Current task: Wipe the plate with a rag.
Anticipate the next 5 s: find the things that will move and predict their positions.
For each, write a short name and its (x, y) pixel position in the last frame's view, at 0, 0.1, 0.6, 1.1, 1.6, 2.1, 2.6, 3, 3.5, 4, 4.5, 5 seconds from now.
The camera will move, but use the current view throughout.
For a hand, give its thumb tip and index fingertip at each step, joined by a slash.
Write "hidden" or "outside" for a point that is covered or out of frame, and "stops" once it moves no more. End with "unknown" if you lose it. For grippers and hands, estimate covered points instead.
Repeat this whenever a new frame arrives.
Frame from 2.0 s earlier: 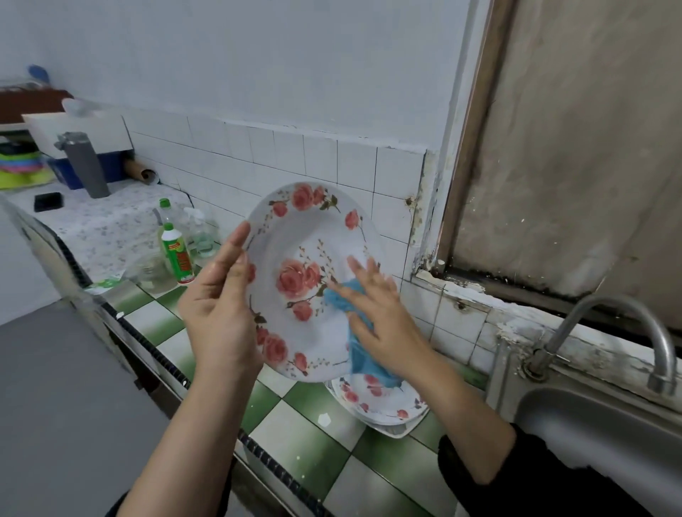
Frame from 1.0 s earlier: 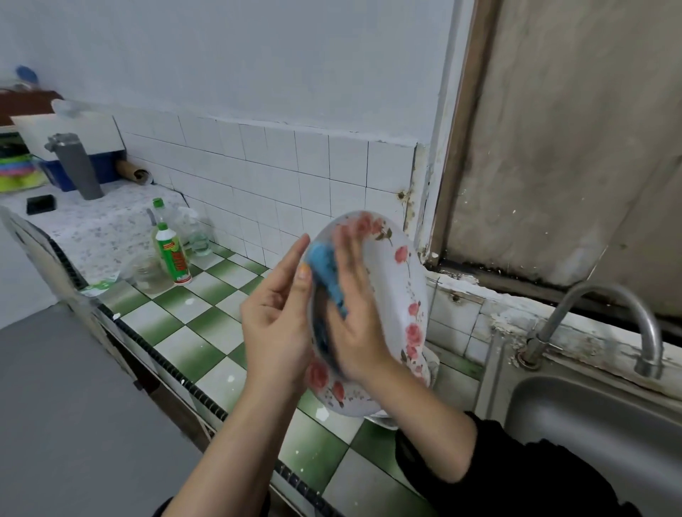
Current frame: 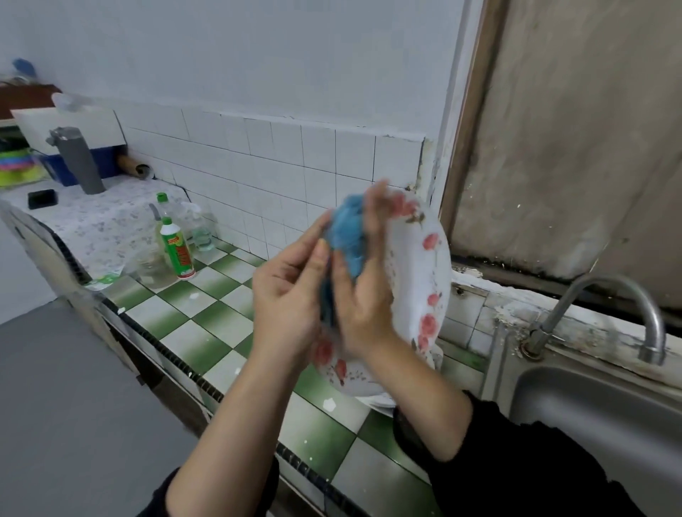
white plate with red roses: (384, 295) (357, 272) (377, 293) (352, 304) (318, 267) (328, 272) (336, 283) (354, 300) (459, 359) outside hidden hidden
blue rag: (345, 247) (305, 303) (325, 238) (400, 212) (361, 228) (368, 252) (360, 320) (442, 366) (509, 485) outside hidden hidden
left hand: (331, 244)/(327, 209) (294, 234)/(289, 202) (314, 236)/(311, 206) (309, 247)/(312, 218) (253, 222)/(248, 193) (262, 233)/(258, 206) (288, 235)/(288, 216) (294, 251)/(295, 233) (390, 304)/(396, 288) (622, 481)/(632, 448) outside outside
right hand: (336, 241)/(371, 193) (301, 297)/(315, 241) (325, 240)/(348, 190) (397, 208)/(435, 173) (361, 225)/(386, 183) (372, 253)/(388, 210) (361, 317)/(362, 282) (447, 331)/(452, 306) (513, 401)/(567, 358) outside unknown

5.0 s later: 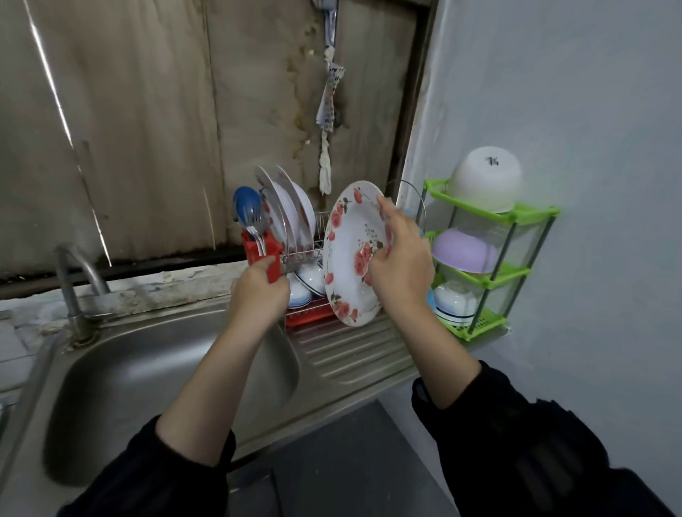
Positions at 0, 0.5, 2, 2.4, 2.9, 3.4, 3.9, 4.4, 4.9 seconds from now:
white plate with red roses: (356, 254) (350, 203) (311, 197) (311, 204) (311, 204) (311, 204) hidden hidden hidden
blue rag: (430, 300) (399, 189) (334, 200) (329, 216) (285, 297) (105, 419) outside outside outside
left hand: (282, 275)/(273, 252) (307, 219)/(301, 187) (292, 229)/(296, 201) (279, 234)/(281, 212) (218, 331)/(222, 300) outside outside outside outside
right hand: (391, 252)/(383, 193) (381, 201)/(368, 153) (317, 203)/(307, 186) (325, 223)/(320, 197) (281, 302)/(271, 272) (102, 429)/(74, 386) outside outside outside

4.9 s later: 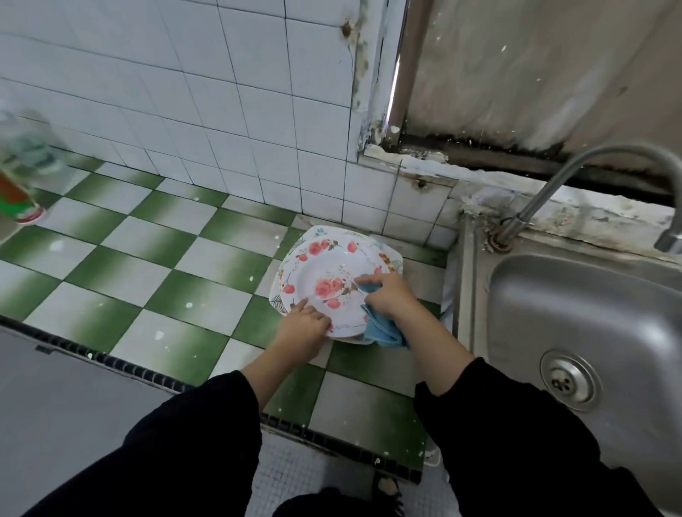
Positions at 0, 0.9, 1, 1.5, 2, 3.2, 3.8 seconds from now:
white plate with red roses: (335, 284) (338, 312) (349, 320) (357, 241) (297, 210) (250, 153) (353, 246)
blue rag: (380, 322) (428, 334) (432, 323) (388, 214) (338, 243) (465, 218) (464, 186)
left hand: (323, 332)/(328, 320) (339, 331)/(371, 295) (344, 324)/(374, 278) (337, 234)/(317, 166) (135, 199)/(64, 97) unknown
right hand: (373, 298)/(353, 279) (412, 310)/(398, 275) (416, 302)/(412, 256) (399, 165)/(390, 135) (337, 220)/(318, 117) (468, 182)/(482, 90) (466, 108)/(468, 138)

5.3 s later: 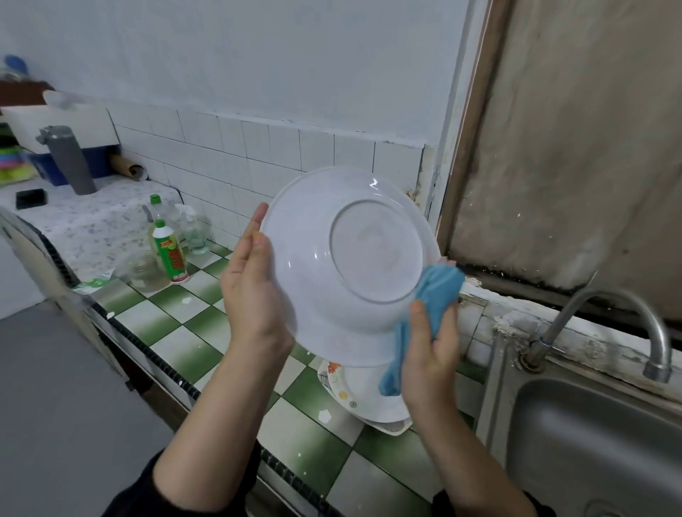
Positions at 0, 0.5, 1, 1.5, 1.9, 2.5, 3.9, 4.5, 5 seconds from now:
white plate with red roses: (350, 267) (383, 267) (349, 326) (332, 338) (358, 335) (332, 317) (353, 339) (336, 325) (370, 344)
blue rag: (426, 309) (475, 281) (439, 303) (292, 342) (308, 272) (295, 310) (332, 238) (273, 332) (332, 267)
left hand: (265, 233)/(264, 205) (289, 252)/(311, 248) (274, 309)/(288, 268) (257, 276)/(276, 248) (283, 281)/(292, 247) (274, 286)/(275, 256) (295, 294)/(309, 264) (234, 321)/(240, 296) (283, 300)/(289, 270)
right hand: (413, 296)/(433, 261) (495, 228)/(469, 234) (417, 263)/(402, 295) (286, 354)/(276, 304) (300, 282)/(325, 227) (290, 329)/(283, 278) (321, 244)/(356, 214) (269, 346)/(272, 293) (323, 280)/(341, 232)

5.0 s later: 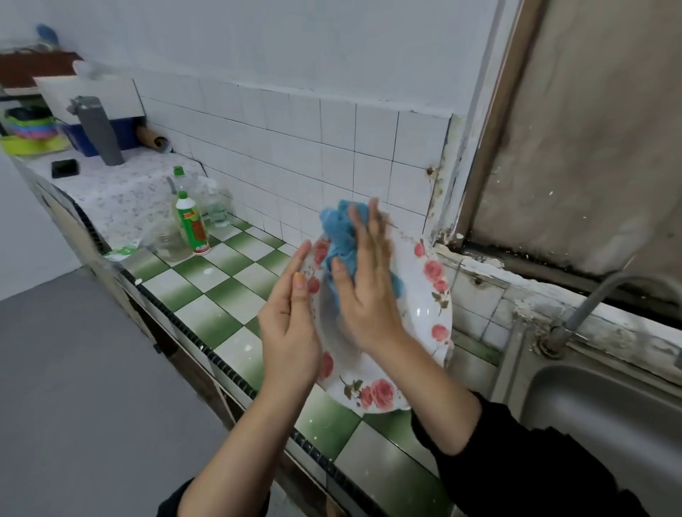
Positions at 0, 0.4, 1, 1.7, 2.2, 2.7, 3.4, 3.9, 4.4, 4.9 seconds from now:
white plate with red roses: (380, 317) (347, 310) (360, 303) (376, 289) (373, 302) (343, 258) (329, 295) (321, 301) (327, 291) (368, 312)
blue rag: (345, 239) (376, 228) (388, 222) (331, 257) (381, 214) (314, 264) (349, 265) (359, 274) (308, 326) (349, 240)
left hand: (294, 269)/(302, 239) (274, 265)/(284, 235) (309, 256)/(322, 224) (309, 246)/(318, 217) (322, 254)/(332, 226) (284, 224)/(284, 190) (272, 257)/(280, 233) (274, 254)/(283, 229) (269, 248)/(280, 223) (307, 257)/(325, 238)
right hand: (335, 251)/(356, 203) (376, 236)/(403, 200) (375, 227)/(405, 187) (318, 269)/(344, 217) (368, 220)/(402, 184) (305, 279)/(326, 230) (350, 274)/(367, 229) (360, 279)/(388, 243) (301, 336)/(299, 289) (339, 245)/(367, 206)

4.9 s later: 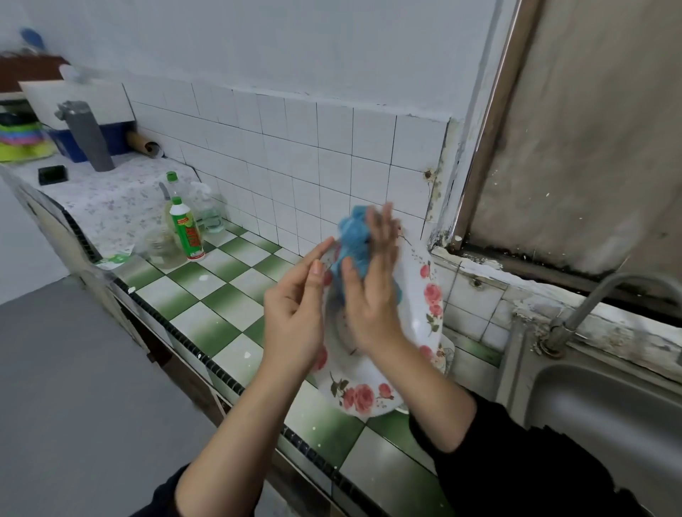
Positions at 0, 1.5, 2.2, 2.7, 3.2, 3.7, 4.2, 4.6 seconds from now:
white plate with red roses: (378, 318) (333, 302) (389, 315) outside hidden hidden hidden hidden
blue rag: (357, 245) (308, 314) (457, 418) outside hidden hidden hidden hidden
left hand: (315, 263)/(333, 243) (273, 245)/(285, 223) (309, 261)/(319, 243) (562, 394)/(580, 370) unknown
right hand: (347, 251)/(374, 210) (306, 330)/(311, 279) (469, 322)/(469, 308) outside unknown

